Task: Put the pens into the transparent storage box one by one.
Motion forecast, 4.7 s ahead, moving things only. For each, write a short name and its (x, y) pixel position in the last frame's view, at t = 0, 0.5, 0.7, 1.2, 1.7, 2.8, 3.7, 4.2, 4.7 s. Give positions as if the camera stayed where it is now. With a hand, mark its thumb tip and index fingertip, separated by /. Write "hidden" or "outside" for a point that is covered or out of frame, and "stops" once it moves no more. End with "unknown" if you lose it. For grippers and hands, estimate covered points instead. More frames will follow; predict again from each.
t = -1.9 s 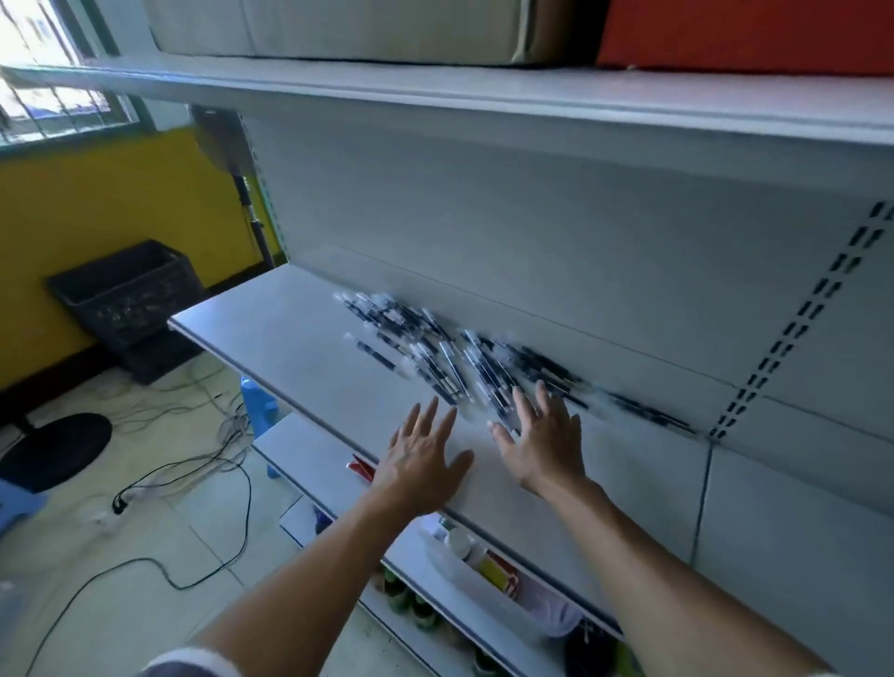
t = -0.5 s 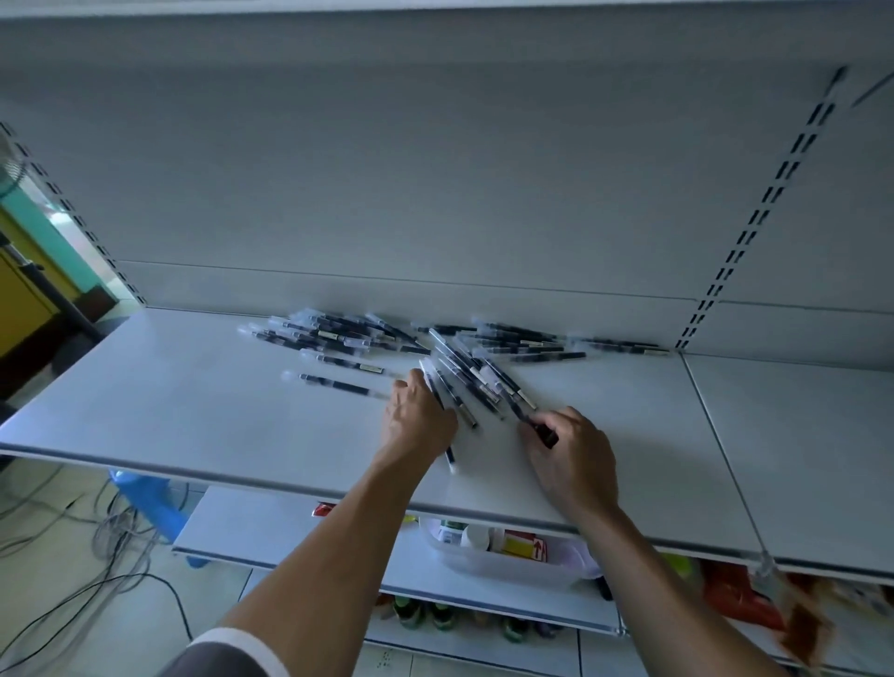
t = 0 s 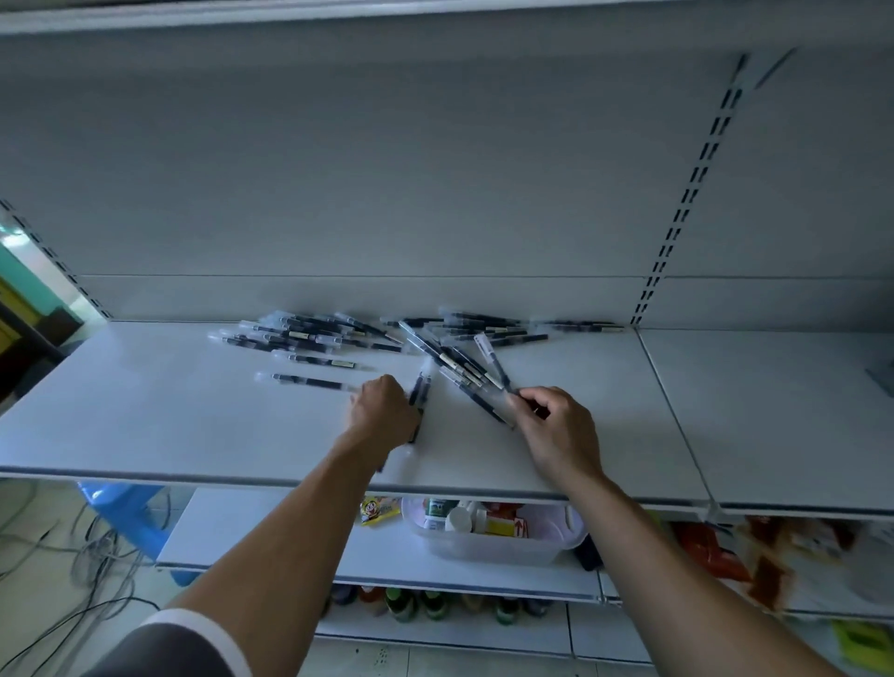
black gel pen with clear cap: (497, 370) (576, 407) (570, 413) (488, 386) (540, 367) outside outside outside outside
black gel pen with clear cap: (419, 401) (431, 401) (428, 399) (423, 387) (447, 333) outside outside outside outside
black gel pen with clear cap: hidden (441, 401) (442, 401) (436, 375) (431, 348) outside outside outside outside
left hand: (391, 408)/(397, 411) (410, 391)/(411, 377) (425, 395)/(403, 385) (414, 390)/(410, 393) (445, 348)/(449, 353) outside outside outside outside
right hand: (508, 393)/(513, 397) (587, 432)/(583, 438) (582, 438)/(577, 444) (500, 407)/(498, 416) (549, 394)/(545, 405) outside outside outside outside

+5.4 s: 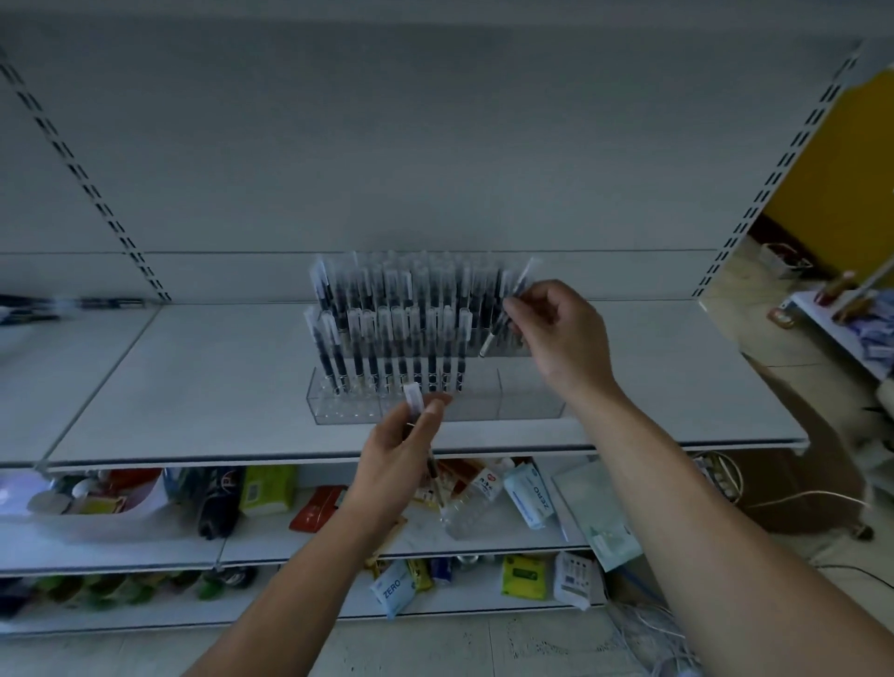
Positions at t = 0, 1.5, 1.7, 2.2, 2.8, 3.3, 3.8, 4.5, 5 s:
black gel pen with clear cap: (507, 309) (480, 348) (480, 348) (480, 348) (480, 348) (480, 348) (480, 348) hidden hidden
black gel pen with clear cap: (423, 436) (458, 407) (483, 398) (527, 308) (497, 343) (489, 347) (496, 348) hidden hidden
left hand: (433, 400)/(450, 394) (456, 388)/(462, 382) (483, 379)/(490, 381) (459, 444)/(455, 383) (460, 442)/(456, 382) (462, 435)/(451, 381) (456, 446)/(457, 374) outside outside
right hand: (507, 300)/(512, 310) (494, 374)/(488, 374) (485, 415)/(485, 410) (513, 326)/(513, 325) (490, 363)/(492, 357) (483, 358)/(491, 361) (494, 371)/(506, 359) (63, 465)/(93, 430) outside

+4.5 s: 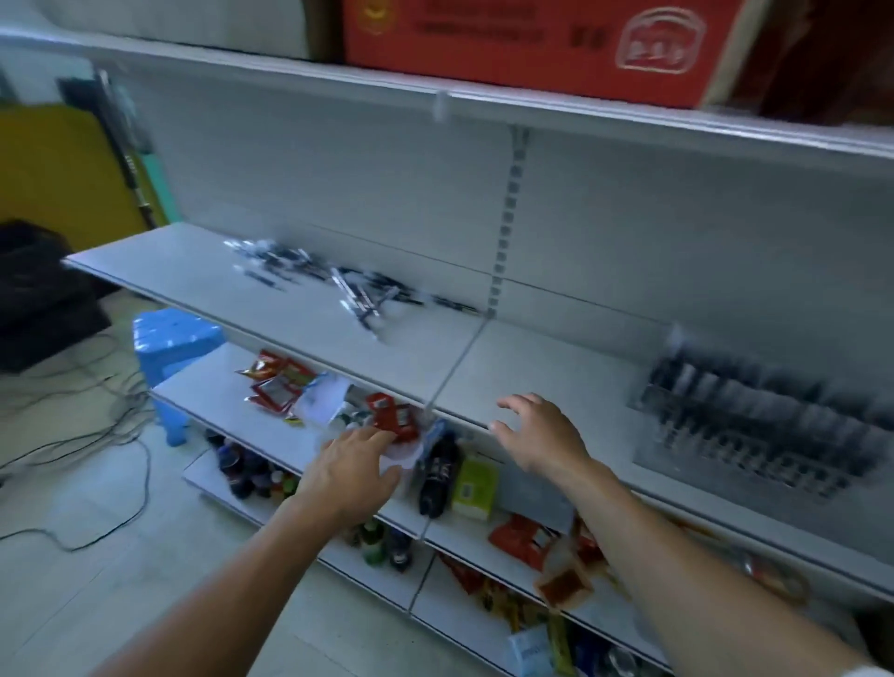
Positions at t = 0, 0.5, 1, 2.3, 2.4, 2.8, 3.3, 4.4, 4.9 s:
black gel pen with clear cap: hidden hidden (355, 312) (447, 306) (475, 326) (717, 580) outside outside outside
black gel pen with clear cap: hidden hidden hidden (419, 278) (446, 296) (654, 500) (870, 580) (889, 520) (892, 522)
black gel pen with clear cap: hidden hidden hidden (413, 281) (439, 299) (638, 490) (834, 563) (866, 518) (867, 524)
left hand: (404, 459)/(398, 427) (328, 337)/(316, 311) (335, 292)/(361, 273) (408, 284)/(416, 288) (438, 305)/(444, 307) (640, 497)/(655, 509) (861, 570)/(848, 598) (874, 524)/(883, 546) (879, 529)/(885, 549)
right hand: (492, 416)/(497, 398) (352, 317)/(374, 296) (352, 308)/(357, 296) (436, 324)/(455, 300) (463, 341)/(479, 321) (709, 565)/(730, 558) outside outside (885, 470)/(887, 475)

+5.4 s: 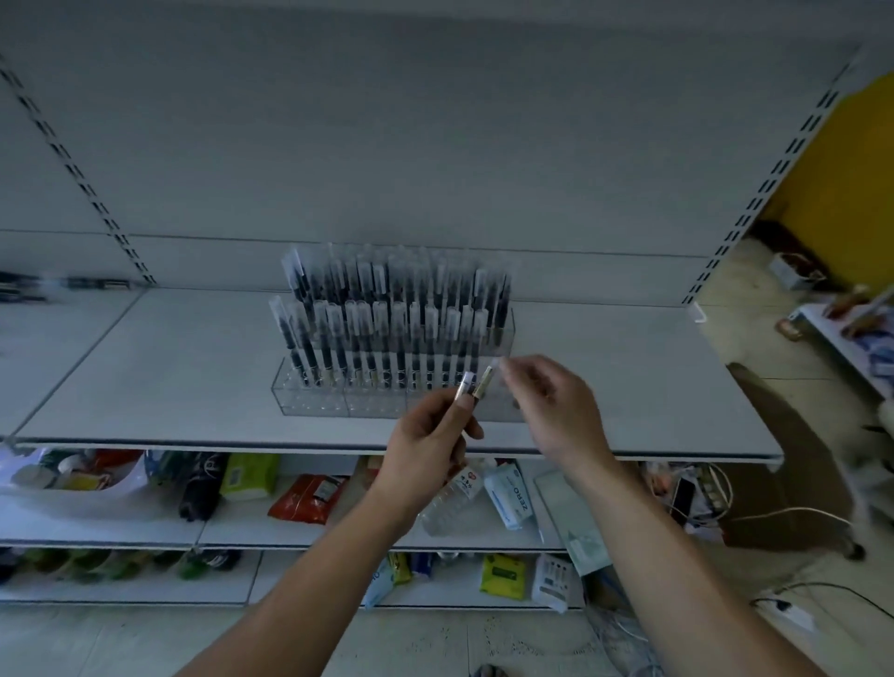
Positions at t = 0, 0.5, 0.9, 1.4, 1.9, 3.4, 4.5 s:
black gel pen with clear cap: (481, 387) (519, 390) (497, 393) (502, 335) (493, 351) (493, 351) hidden
black gel pen with clear cap: (461, 395) (473, 398) (459, 388) (429, 399) (458, 413) (508, 350) hidden
left hand: (467, 395)/(480, 413) (489, 400)/(493, 419) (456, 383)/(482, 397) (426, 400)/(450, 399) (440, 383)/(448, 381) (464, 438)/(464, 382) outside
right hand: (503, 360)/(498, 373) (541, 355)/(539, 380) (507, 390)/(509, 377) (495, 339)/(502, 342) (522, 356)/(517, 341) (506, 345)/(510, 346) (46, 467)/(84, 434)

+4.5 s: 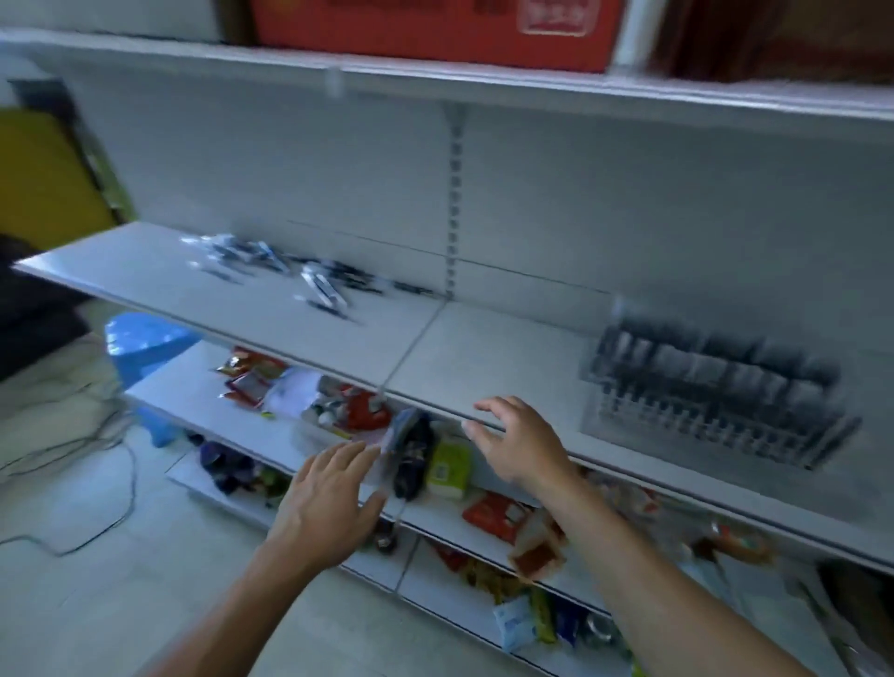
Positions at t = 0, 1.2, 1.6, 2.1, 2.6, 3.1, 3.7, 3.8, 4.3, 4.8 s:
black gel pen with clear cap: (324, 309) (304, 284) (299, 292) (335, 293) (472, 436) (739, 594) outside outside (878, 446) (862, 453)
black gel pen with clear cap: hidden (328, 297) (331, 296) (351, 281) (478, 411) (662, 543) (822, 495) (826, 490) (826, 495) (835, 506)
black gel pen with clear cap: hidden (332, 289) (336, 288) (357, 279) (494, 388) (679, 517) (835, 473) (831, 471) (822, 474) (823, 477)
left hand: (391, 482)/(380, 444) (316, 282)/(332, 277) (322, 278)/(334, 284) (345, 278)/(354, 277) (473, 400)/(485, 408) (651, 536)/(668, 549) (808, 483)/(807, 509) (805, 481)/(805, 506) (805, 490)/(822, 502) (821, 507)/(842, 510)
right hand: (467, 417)/(473, 401) (334, 316)/(336, 308) (332, 318)/(340, 316) (356, 330)/(363, 329) (479, 467)/(479, 462) (704, 606)/(703, 600) outside outside (863, 453)/(862, 454) outside

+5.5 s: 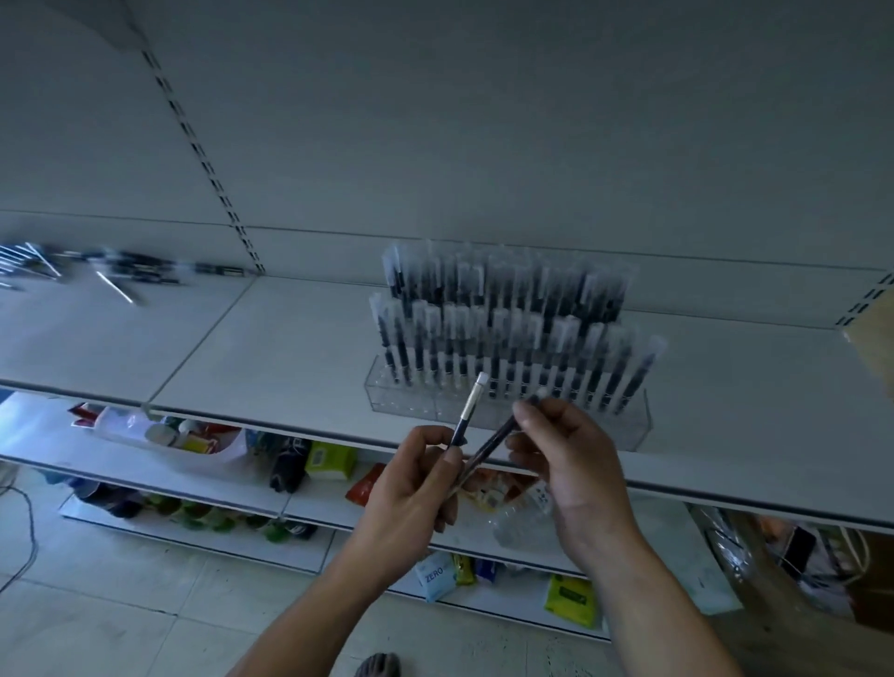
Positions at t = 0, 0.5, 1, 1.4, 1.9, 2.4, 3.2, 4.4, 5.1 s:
black gel pen with clear cap: (489, 447) (342, 432) (391, 321) (389, 347) (351, 343) (351, 343) (351, 343) (351, 343) hidden
black gel pen with clear cap: (467, 415) (324, 388) (279, 389) (281, 395) (343, 404) (352, 438) (402, 322) (382, 341) hidden
left hand: (457, 450)/(462, 447) (302, 412)/(312, 419) (256, 409)/(273, 420) (259, 416)/(273, 426) (322, 424)/(331, 421) (344, 424)/(345, 426) (349, 430)/(371, 369) (237, 454)/(263, 398) (69, 331)/(68, 295)
right hand: (511, 407)/(514, 417) (344, 437)/(343, 418) (371, 331)/(384, 338) (373, 360)/(388, 366) (335, 391)/(356, 392) (359, 436)/(362, 414) (391, 336)/(402, 340) (297, 393)/(312, 378) (100, 316)/(136, 283)

